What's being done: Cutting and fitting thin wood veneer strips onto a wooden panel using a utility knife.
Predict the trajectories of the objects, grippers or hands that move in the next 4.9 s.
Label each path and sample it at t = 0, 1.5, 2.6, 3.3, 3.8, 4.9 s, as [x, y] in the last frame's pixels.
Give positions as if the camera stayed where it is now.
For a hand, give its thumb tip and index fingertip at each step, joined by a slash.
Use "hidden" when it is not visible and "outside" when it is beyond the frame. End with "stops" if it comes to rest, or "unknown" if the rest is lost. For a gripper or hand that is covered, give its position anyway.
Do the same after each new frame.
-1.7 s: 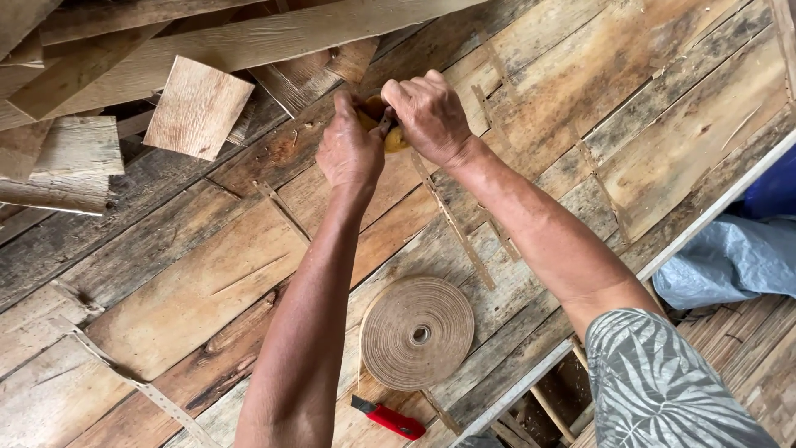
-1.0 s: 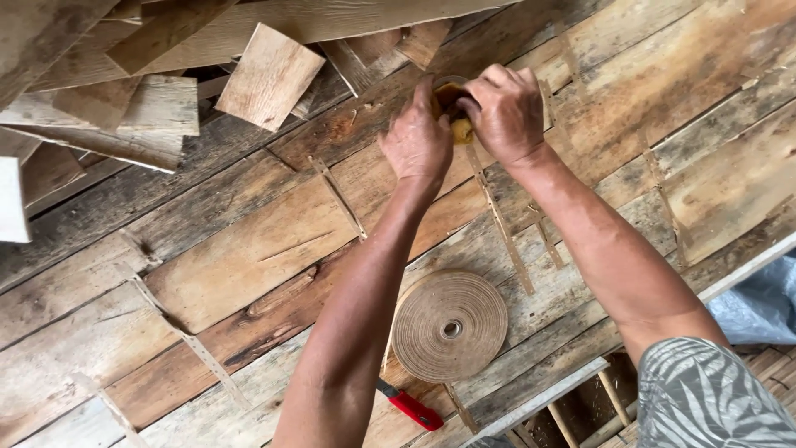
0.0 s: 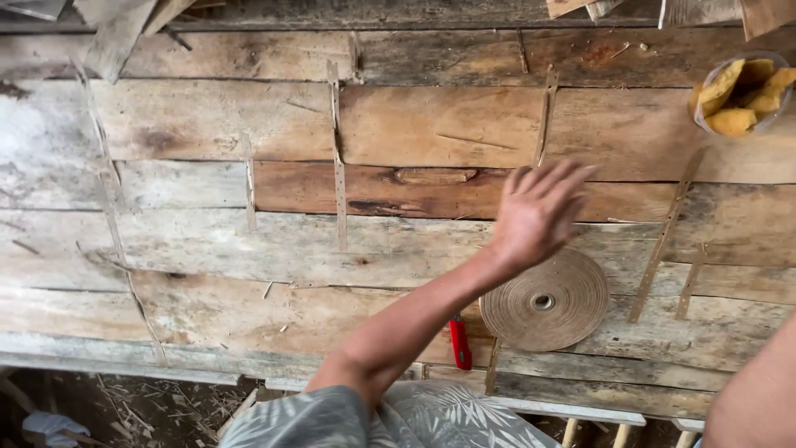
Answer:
strip of perforated brown tape: hidden [734, 73] [745, 104] [445, 90] [455, 131] [342, 80]
left hand: [581, 193]/[597, 160] [738, 154]/[741, 69] [600, 200]/[631, 154] [292, 102]/[266, 65] [312, 114]/[278, 75] [313, 103]/[307, 66]
right hand: [709, 98]/[715, 95] [741, 61]/[766, 60] [785, 118]/[782, 126] [472, 109]/[480, 103] [467, 149]/[476, 137] [361, 78]/[370, 84]

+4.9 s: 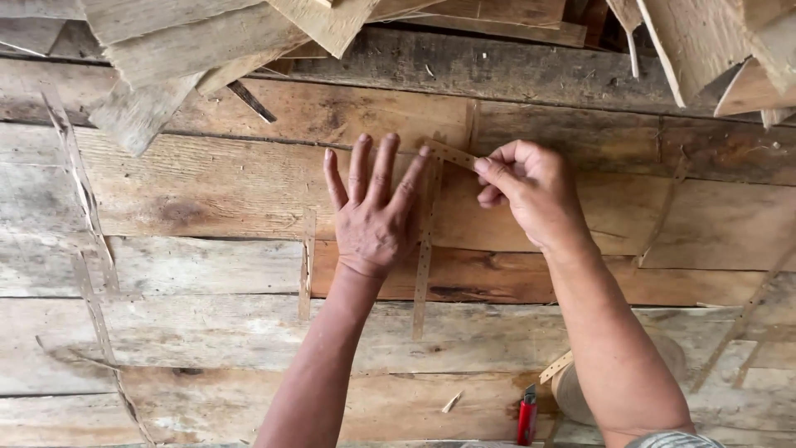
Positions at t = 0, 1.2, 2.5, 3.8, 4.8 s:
left hand: [419, 184]/[427, 146] [439, 186]/[433, 150] [423, 183]/[430, 152] [453, 201]/[442, 151] [398, 241]/[356, 208]
right hand: [483, 161]/[486, 164] [492, 154]/[498, 157] [461, 202]/[495, 153] [494, 199]/[524, 153] [490, 184]/[529, 142]

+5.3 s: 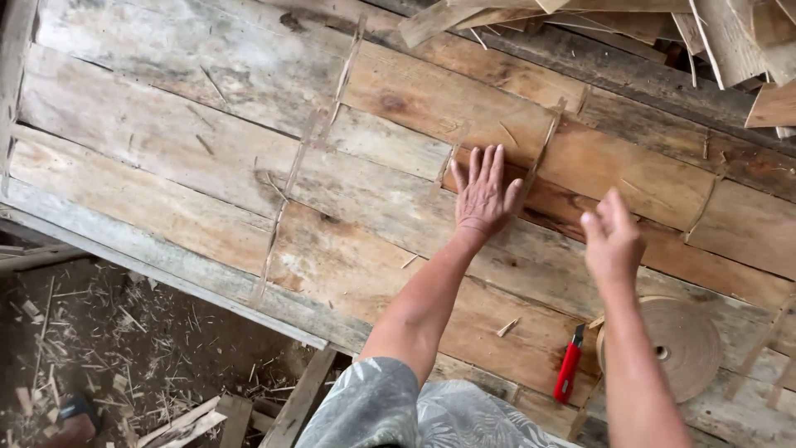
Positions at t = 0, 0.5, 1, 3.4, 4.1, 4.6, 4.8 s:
roll of brown paper tape: [665, 351] [665, 351] [644, 335] [544, 321] stops
red utility knife: [568, 366] [568, 366] [568, 366] [568, 366] [586, 372] [625, 399] [634, 406]
left hand: [522, 182]/[501, 146] [494, 185]/[487, 153] [547, 333]/[551, 310] [449, 386]/[456, 363] [456, 392]/[471, 372] [504, 350]/[496, 324] [510, 286]/[493, 264]
right hand: [587, 217]/[613, 190] [608, 338]/[610, 328] [741, 365]/[755, 359] [622, 328]/[628, 317] [592, 387]/[606, 372] [640, 397]/[647, 387] [630, 376]/[630, 369]

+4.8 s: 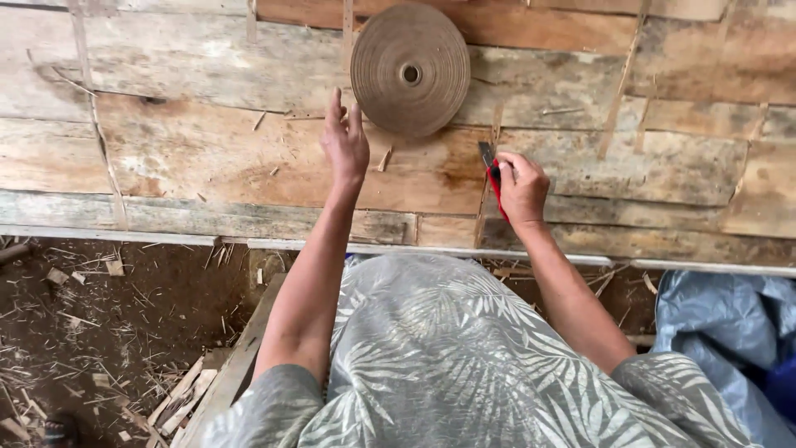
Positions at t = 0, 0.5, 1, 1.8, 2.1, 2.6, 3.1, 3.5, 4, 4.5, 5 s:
roll of brown paper tape: [410, 72] [442, 73] [446, 72] [461, 62] [472, 57] [476, 68] stops
red utility knife: [494, 177] [492, 148] [488, 107] [488, 107] [488, 107] [488, 107] [488, 107] [488, 107] [488, 107] [488, 139] [472, 129]
left hand: [356, 102]/[334, 86] [392, 100]/[365, 97] [374, 53]/[391, 20] [399, 56]/[392, 64] [395, 50]/[390, 67] [384, 129]/[390, 128] [378, 93]/[369, 73] [404, 70]/[403, 71] [405, 63]/[395, 84] [393, 78]/[381, 77] [393, 68]/[385, 76]
right hand: [501, 162]/[499, 155] [446, 132]/[492, 86] [405, 140]/[434, 71] [420, 123]/[450, 56] [444, 124]/[488, 59] [484, 77]/[509, 42] [420, 125]/[409, 104] [397, 123]/[387, 94] [428, 122]/[415, 95] [486, 175]/[499, 156] [469, 166]/[480, 150]

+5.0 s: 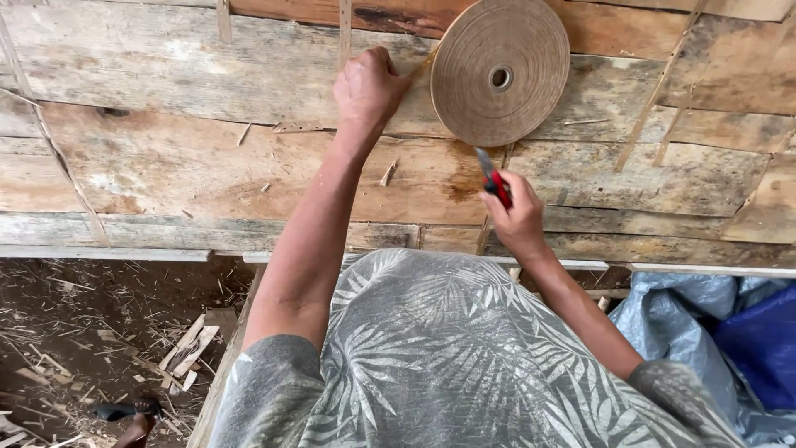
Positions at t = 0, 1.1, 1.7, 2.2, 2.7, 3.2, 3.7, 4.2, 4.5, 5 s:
red utility knife: [495, 182] [431, 106] [424, 100] [425, 111] [430, 129] [440, 144] [471, 168] stops
strip of perforated brown tape: hidden hidden hidden hidden [409, 87] [395, 113] [451, 153] [655, 93] outside hidden
left hand: [401, 71]/[392, 81] [421, 63]/[391, 77] [385, 74]/[388, 79] [385, 80]/[393, 81] [385, 81]/[391, 81] [380, 97]/[387, 98] [445, 140]/[448, 122] [557, 117]/[569, 67] outside outside
right hand: [483, 194]/[496, 177] [452, 132]/[436, 103] [448, 124]/[432, 91] [442, 138]/[431, 106] [440, 148]/[434, 121] [441, 164]/[446, 134] [470, 159]/[469, 155] [710, 87]/[722, 75] outside outside

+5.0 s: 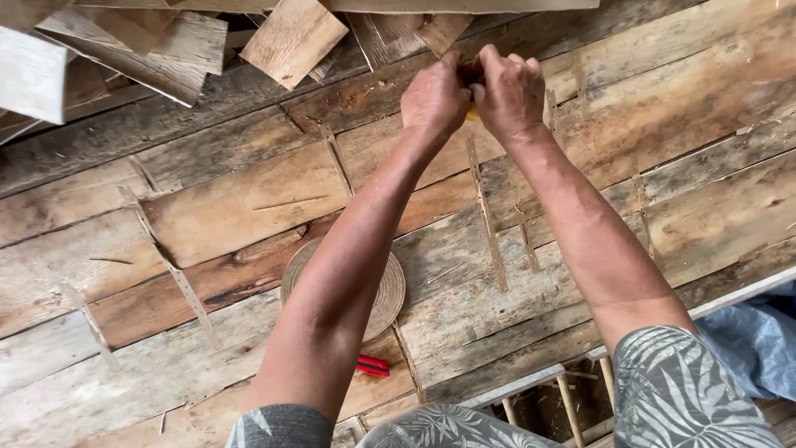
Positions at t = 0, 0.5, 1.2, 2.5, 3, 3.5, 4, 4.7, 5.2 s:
strip of perforated brown tape: hidden hidden hidden hidden hidden hidden [360, 424] [381, 375] [436, 353]
left hand: [464, 85]/[464, 67] [474, 83]/[465, 57] [483, 69]/[478, 67] [443, 118]/[447, 105] unknown
right hand: [480, 86]/[482, 71] [483, 81]/[489, 67] [520, 72]/[518, 40] [493, 89]/[486, 69] unknown

